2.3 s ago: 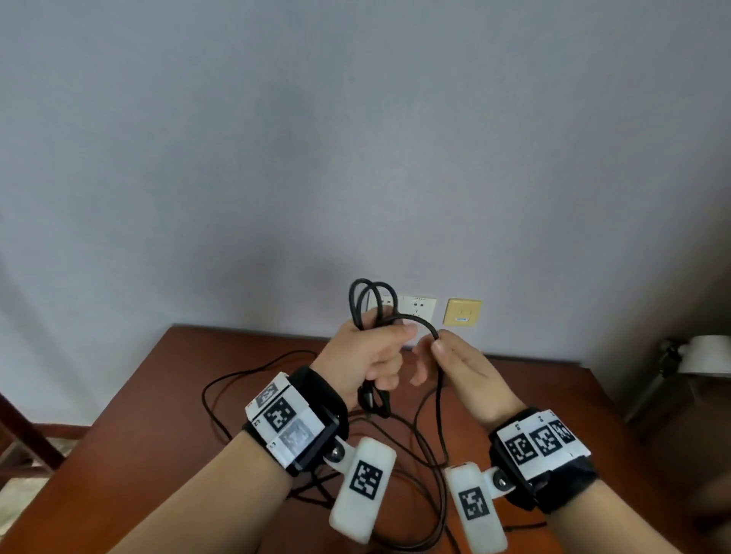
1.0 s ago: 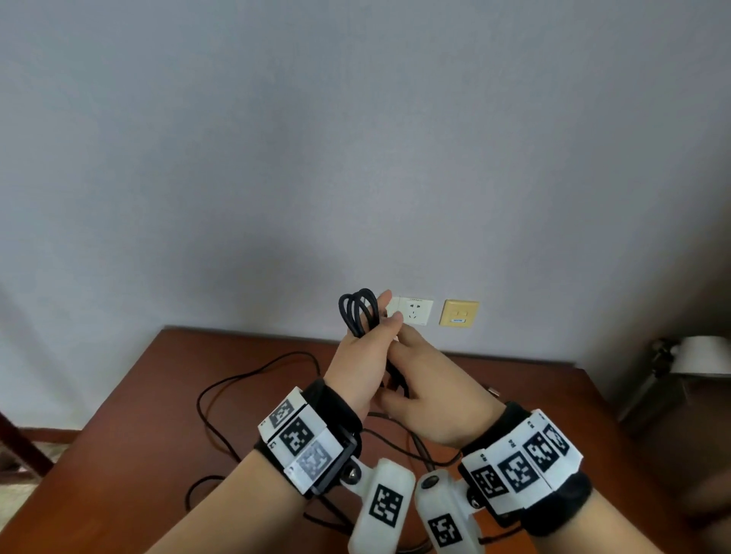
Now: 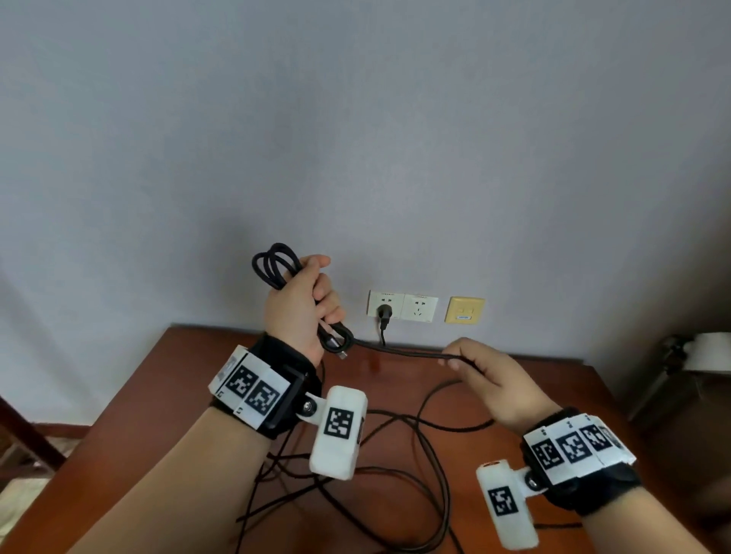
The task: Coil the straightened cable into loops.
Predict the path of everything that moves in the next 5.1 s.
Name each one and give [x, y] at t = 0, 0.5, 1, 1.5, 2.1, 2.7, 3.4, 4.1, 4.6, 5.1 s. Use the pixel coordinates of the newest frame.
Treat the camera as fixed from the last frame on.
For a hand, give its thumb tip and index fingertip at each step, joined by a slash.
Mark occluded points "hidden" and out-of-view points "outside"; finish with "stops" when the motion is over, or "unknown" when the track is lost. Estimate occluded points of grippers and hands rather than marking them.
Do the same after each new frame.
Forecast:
black cable: [288, 272] [377, 314] [392, 325] [377, 315] [388, 317] [337, 295] [338, 271] [404, 326] [363, 300] [392, 348]
left hand: [316, 264]/[328, 263] [410, 302]/[426, 329] [435, 336]/[430, 345] [416, 323]/[412, 321] [417, 322]/[436, 305] [372, 281]/[390, 285] [361, 272]/[378, 281] [449, 343]/[456, 349] [395, 305]/[412, 296] [416, 311]/[437, 304]
right hand: [448, 360]/[441, 368] [410, 324]/[416, 327] [410, 315]/[422, 325] [458, 310]/[437, 312] [406, 344]/[388, 344] [436, 369]/[444, 382] [439, 377]/[424, 377] [415, 314]/[436, 319] [441, 335]/[438, 351] [417, 332]/[414, 354]

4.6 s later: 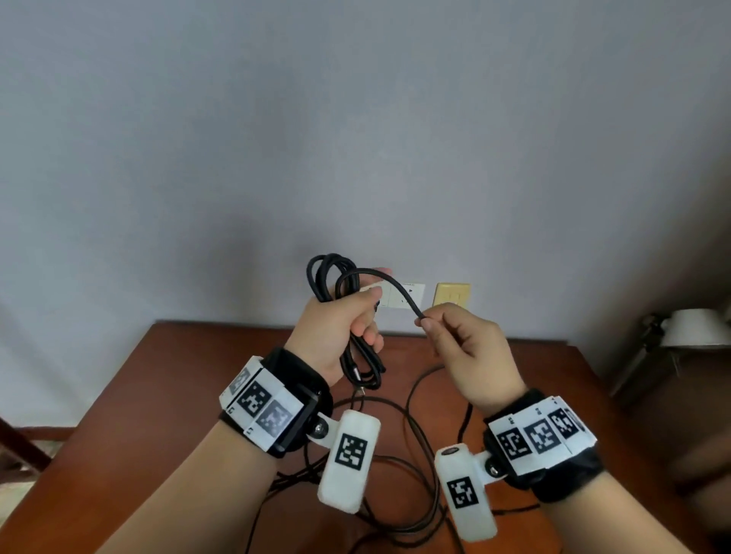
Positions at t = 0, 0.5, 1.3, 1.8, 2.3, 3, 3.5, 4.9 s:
black cable: [345, 287] [375, 333] [305, 282] [278, 267] [363, 281] [357, 278] [389, 289] [349, 288]
left hand: [378, 290]/[394, 280] [398, 295]/[419, 288] [334, 274]/[343, 270] [304, 255]/[319, 246] [395, 267]/[392, 297] [385, 273]/[399, 269] [426, 290]/[434, 297] [393, 277]/[394, 291]
right hand: [424, 318]/[422, 334] [400, 316]/[398, 338] [426, 351]/[440, 360] [423, 367]/[415, 372] [406, 333]/[398, 336] [439, 308]/[438, 326] [408, 316]/[425, 342] [410, 336]/[397, 341]

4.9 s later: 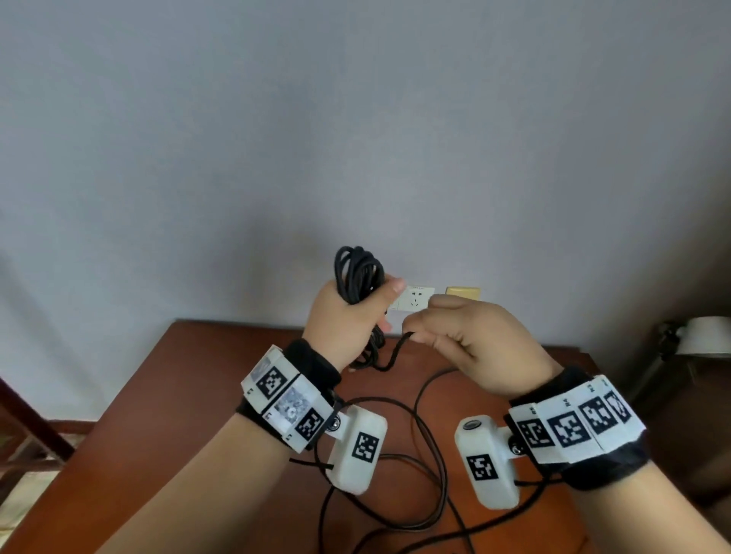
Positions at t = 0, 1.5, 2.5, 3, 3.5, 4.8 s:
black cable: [359, 283] [394, 309] [312, 268] [275, 258] [378, 302] [378, 335]
left hand: [400, 273]/[400, 287] [433, 319]/[446, 294] [345, 258]/[359, 251] [300, 238]/[317, 238] [421, 315]/[398, 294] [404, 307]/[415, 282]
right hand: [415, 328]/[403, 334] [412, 326]/[402, 343] [415, 355]/[420, 363] [431, 355]/[428, 357] [403, 342]/[384, 340] [405, 329]/[393, 341]

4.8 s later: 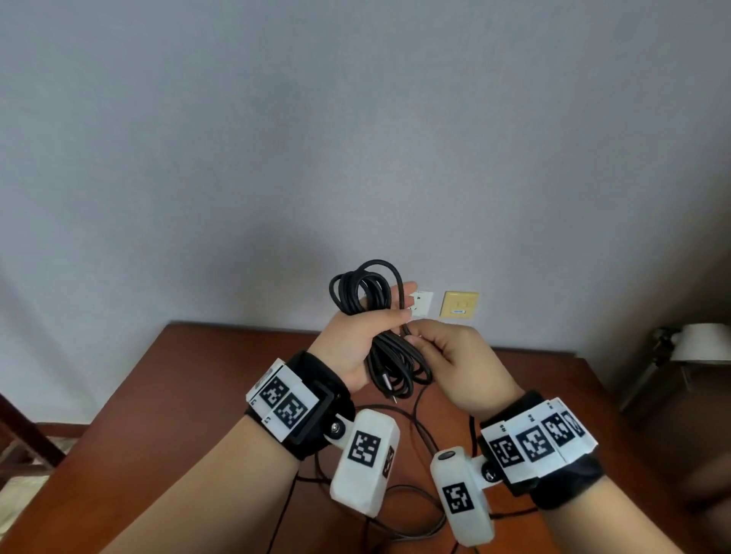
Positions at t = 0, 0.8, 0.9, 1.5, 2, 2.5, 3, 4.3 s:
black cable: [382, 343] [362, 317] [350, 315] [311, 259] [386, 303] [383, 307] [371, 332] [356, 292]
left hand: [408, 315]/[419, 289] [364, 279]/[371, 272] [348, 274]/[355, 266] [344, 252]/[353, 252] [437, 323]/[413, 321] [417, 323]/[410, 326] [400, 310]/[409, 289] [394, 289]/[405, 286]
right hand: [409, 337]/[396, 349] [402, 348]/[400, 367] [400, 356]/[400, 369] [434, 363]/[413, 357] [412, 332]/[427, 327] [431, 317]/[440, 307] [437, 318]/[437, 336] [389, 344]/[390, 341]

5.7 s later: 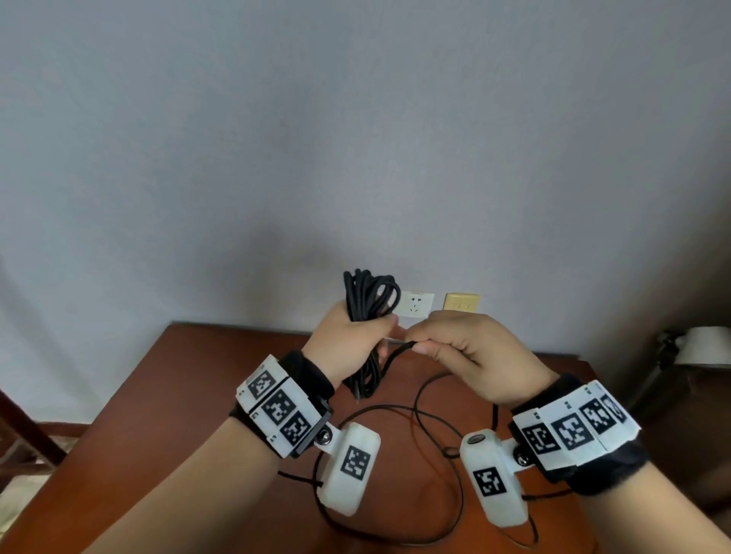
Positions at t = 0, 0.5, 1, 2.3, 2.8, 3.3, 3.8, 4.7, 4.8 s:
black cable: [367, 306] [393, 334] [347, 293] [316, 281] [300, 270] [371, 309] [379, 320] [377, 317] [374, 316]
left hand: [394, 315]/[396, 338] [437, 378]/[432, 374] [376, 295]/[373, 313] [349, 268]/[350, 284] [335, 269]/[329, 284] [418, 304]/[408, 330] [417, 335]/[412, 343] [410, 342]/[429, 310] [410, 341]/[431, 315]
right hand: [416, 339]/[397, 340] [396, 343]/[443, 307] [441, 311]/[442, 316] [401, 355]/[407, 379] [425, 360]/[412, 359] [402, 352]/[433, 341] [415, 319]/[437, 311] [402, 345]/[399, 364] [404, 350]/[400, 367]

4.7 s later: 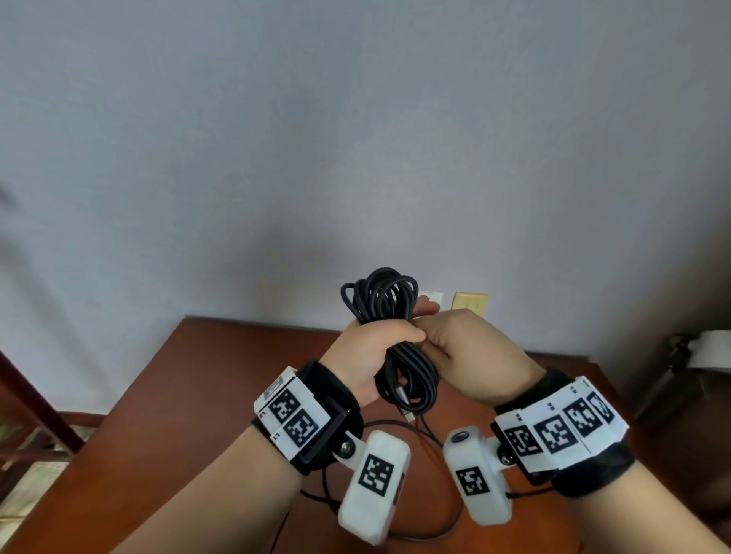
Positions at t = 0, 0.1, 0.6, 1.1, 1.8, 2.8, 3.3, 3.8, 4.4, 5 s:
black cable: [388, 311] [386, 310] [345, 277] [312, 270] [283, 239] [396, 324] [342, 283] [364, 301] [362, 330] [305, 272]
left hand: [421, 334]/[439, 304] [421, 333]/[441, 309] [378, 270]/[372, 287] [345, 267]/[343, 275] [319, 233]/[316, 244] [425, 384]/[423, 364] [377, 281]/[377, 299] [403, 316]/[405, 305] [390, 293]/[406, 298] [337, 270]/[334, 279]
right hand: [412, 338]/[409, 356] [414, 343]/[411, 359] [407, 354]/[413, 377] [440, 338]/[442, 342] [430, 349]/[439, 358] [388, 350]/[432, 317] [448, 318]/[443, 322] [408, 324]/[391, 319] [383, 336]/[391, 363] [428, 329]/[431, 331]

